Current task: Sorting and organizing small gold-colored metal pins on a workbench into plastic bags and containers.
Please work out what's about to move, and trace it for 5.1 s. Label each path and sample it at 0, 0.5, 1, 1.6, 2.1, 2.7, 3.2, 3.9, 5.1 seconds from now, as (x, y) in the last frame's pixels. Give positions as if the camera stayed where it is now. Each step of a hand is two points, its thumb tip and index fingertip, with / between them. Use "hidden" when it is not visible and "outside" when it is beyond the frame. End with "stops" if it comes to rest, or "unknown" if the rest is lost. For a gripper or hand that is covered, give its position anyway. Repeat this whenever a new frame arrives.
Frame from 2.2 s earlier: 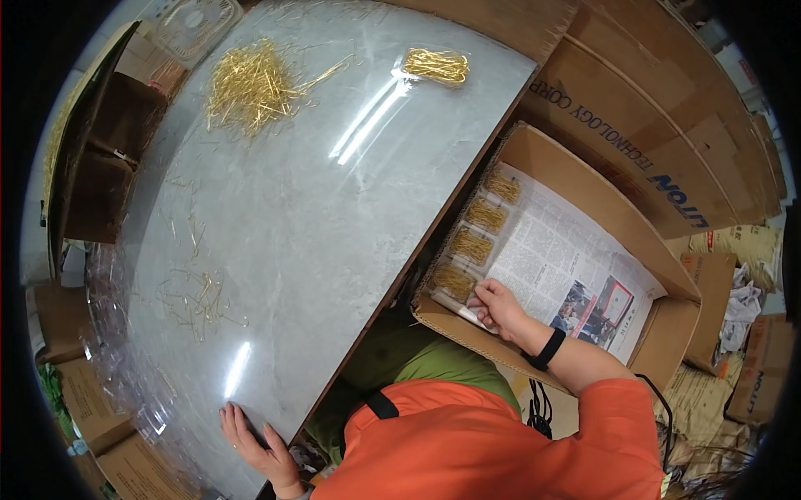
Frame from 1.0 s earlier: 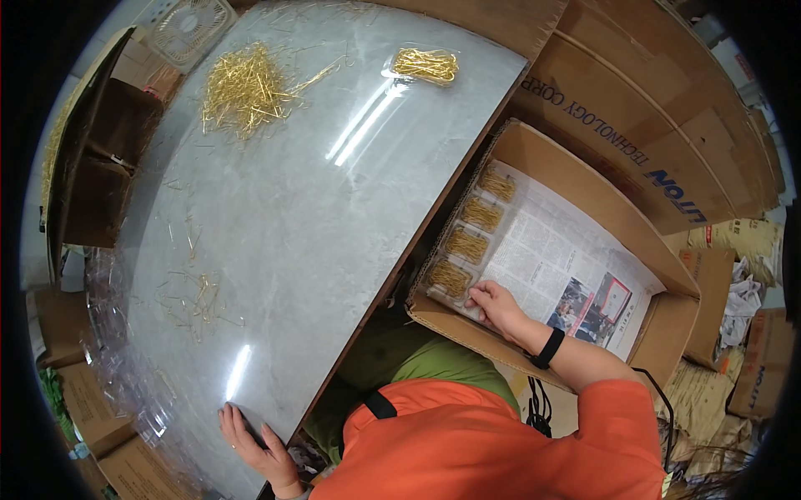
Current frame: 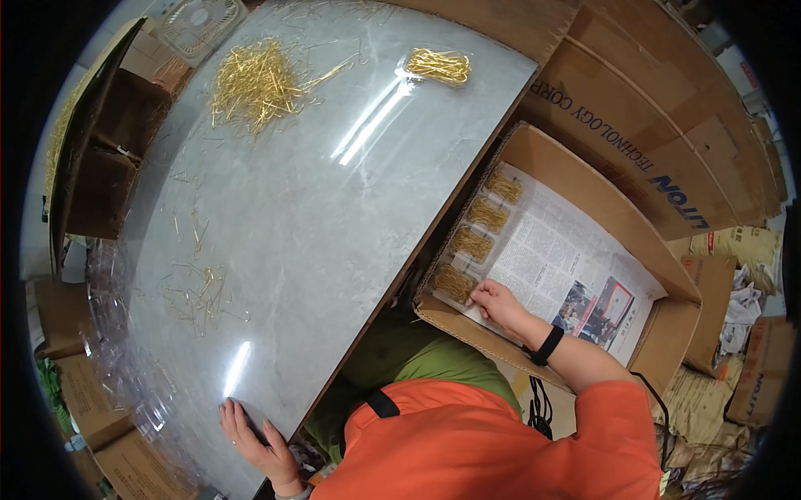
bunch of loose gold pins: (257, 85) (257, 85) (257, 85) (257, 85) (209, 155) (178, 268) (168, 270) (102, 239) (52, 293)
left hand: (262, 423)/(234, 402) (280, 422)/(247, 403) (289, 414)/(255, 399) (283, 424)/(238, 414) (274, 425)/(235, 413) (204, 434)/(168, 418) (168, 289)/(134, 259) (99, 272)/(70, 241) unknown
right hand: (471, 292)/(470, 296) (493, 272)/(492, 280) (219, 253)/(203, 214) (201, 212)/(175, 166) (243, 157)/(229, 133) (182, 232)/(142, 189) (167, 227)/(116, 227) (123, 190)/(83, 198) (104, 225)/(120, 221)

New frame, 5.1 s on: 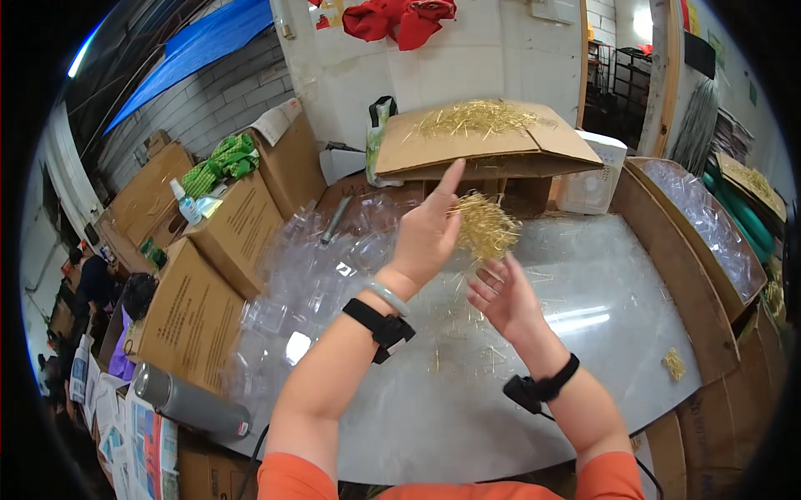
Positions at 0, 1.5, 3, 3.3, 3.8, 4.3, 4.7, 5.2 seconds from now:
bunch of loose gold pins: (482, 226) (460, 228) (526, 134) (566, 186) (598, 236) (637, 241) (646, 232) (640, 227)
left hand: (458, 215)/(455, 159) outside/(483, 465) (480, 491)/(501, 458) (483, 493)/(505, 459) (479, 496)/(498, 462) stops
right hand: (507, 248)/(493, 250) (475, 207)/(469, 206) (545, 129)/(520, 122) (595, 169)/(578, 157) (591, 230)/(586, 229) (632, 240)/(628, 238) (653, 229)/(646, 226) (640, 227)/(634, 225)

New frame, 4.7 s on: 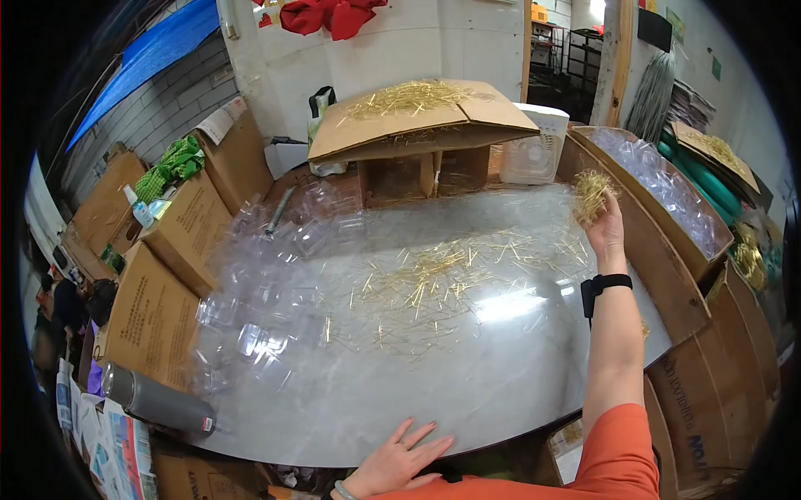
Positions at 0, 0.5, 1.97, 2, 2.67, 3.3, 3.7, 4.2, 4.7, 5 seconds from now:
bunch of loose gold pins: (592, 195) (586, 191) (580, 205) (578, 202) (587, 212) (464, 356) (454, 384) (451, 400) stops
left hand: (443, 475)/(453, 438) (441, 476)/(452, 441) (442, 475)/(449, 444) (442, 475)/(449, 444) (442, 469)/(454, 437) (442, 450)/(422, 412) (439, 446)/(410, 405) (427, 448)/(402, 406) stops
right hand: (599, 191)/(592, 189) (586, 190)/(581, 190) (570, 196)/(573, 191) (568, 198)/(571, 193) (568, 208)/(589, 197) (472, 369)/(461, 342) (465, 416)/(457, 394) (541, 384)/(560, 362) (568, 381)/(568, 370) (481, 401)/(487, 378)

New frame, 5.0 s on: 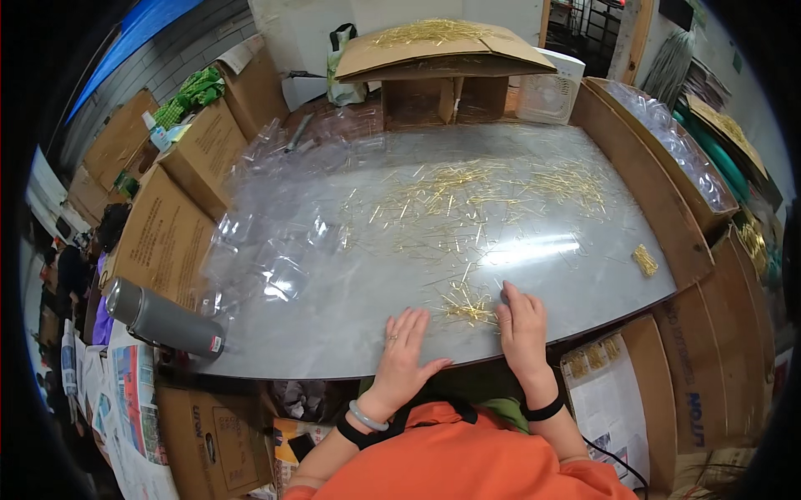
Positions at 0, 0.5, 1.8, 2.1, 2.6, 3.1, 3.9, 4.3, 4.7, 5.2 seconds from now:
bunch of loose gold pins: (468, 306) (444, 318) (431, 332) (417, 333) (410, 323) (406, 336) (410, 330) stops
left hand: (446, 361)/(425, 311) (424, 360)/(398, 309) (428, 351)/(418, 305) (403, 362)/(388, 305) (400, 351)/(390, 306) (407, 360)/(394, 314) (405, 352)/(390, 307) (404, 358)/(385, 310) (409, 356)/(397, 312) (397, 353)/(389, 316)
right hand: (499, 312)/(505, 288) (460, 319)/(457, 287) (443, 360)/(446, 310) (472, 354)/(460, 309) (434, 345)/(430, 299) (450, 344)/(443, 315) (423, 345)/(420, 317) (419, 361)/(424, 305) (430, 346)/(419, 310) (423, 349)/(417, 314)

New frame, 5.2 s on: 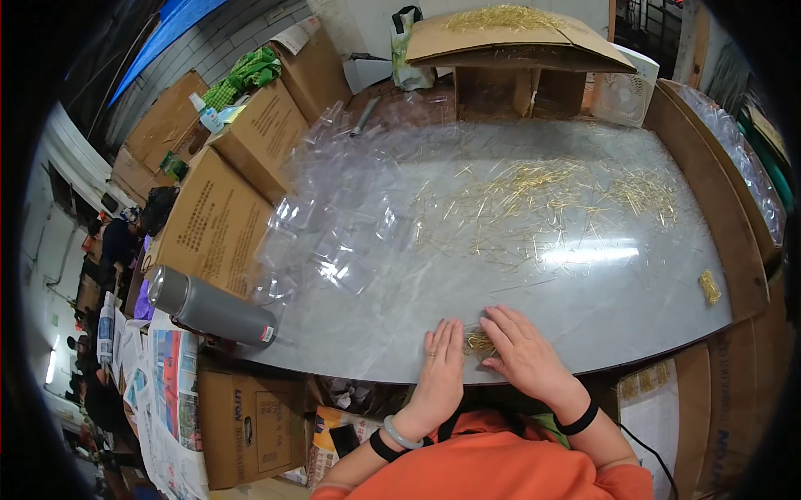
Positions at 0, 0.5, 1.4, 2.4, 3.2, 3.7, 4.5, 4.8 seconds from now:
bunch of loose gold pins: (478, 340) (478, 344) (497, 345) (493, 337) (480, 348) (481, 343) (498, 343) (497, 344)
left hand: (459, 360)/(456, 322) (458, 362)/(451, 309) (494, 361)/(494, 317) (489, 361)/(488, 317) (480, 371)/(474, 302) (465, 368)/(465, 307) (494, 365)/(500, 318) (488, 357)/(494, 316)
right hand: (486, 360)/(486, 324) (487, 362)/(480, 327) (498, 360)/(504, 317) (525, 341)/(526, 314) (484, 365)/(489, 325) (490, 362)/(490, 333) (514, 361)/(510, 326) (499, 363)/(502, 318)

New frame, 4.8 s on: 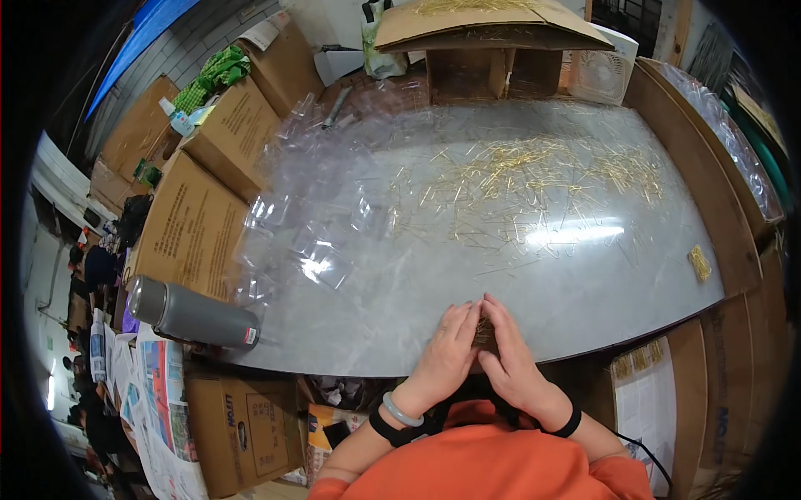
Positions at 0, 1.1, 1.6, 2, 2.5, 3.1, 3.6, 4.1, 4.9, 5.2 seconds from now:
bunch of loose gold pins: (483, 331) hidden hidden (490, 319) (490, 317) (455, 333) (436, 393) (451, 337) (456, 340) (473, 335)
small clear plastic tray: hidden hidden hidden hidden (303, 275) (452, 385) (445, 387) (458, 341) (456, 344) (472, 338)
left hand: (475, 346)/(478, 302) (461, 351)/(464, 305) (464, 351)/(463, 300) (341, 293)/(334, 285) (333, 293)/(324, 288) (442, 394)/(447, 367) (443, 406)/(440, 356) (464, 364)/(432, 312) (468, 368)/(438, 316) (477, 370)/(451, 314)
right hand: (486, 351)/(487, 304) (492, 345)/(479, 318) (492, 346)/(480, 320) (513, 332)/(503, 311) (510, 328)/(502, 311) (482, 349)/(466, 329) (460, 392)/(447, 379) (470, 339)/(461, 323) (467, 342)/(461, 318) (493, 354)/(487, 318)

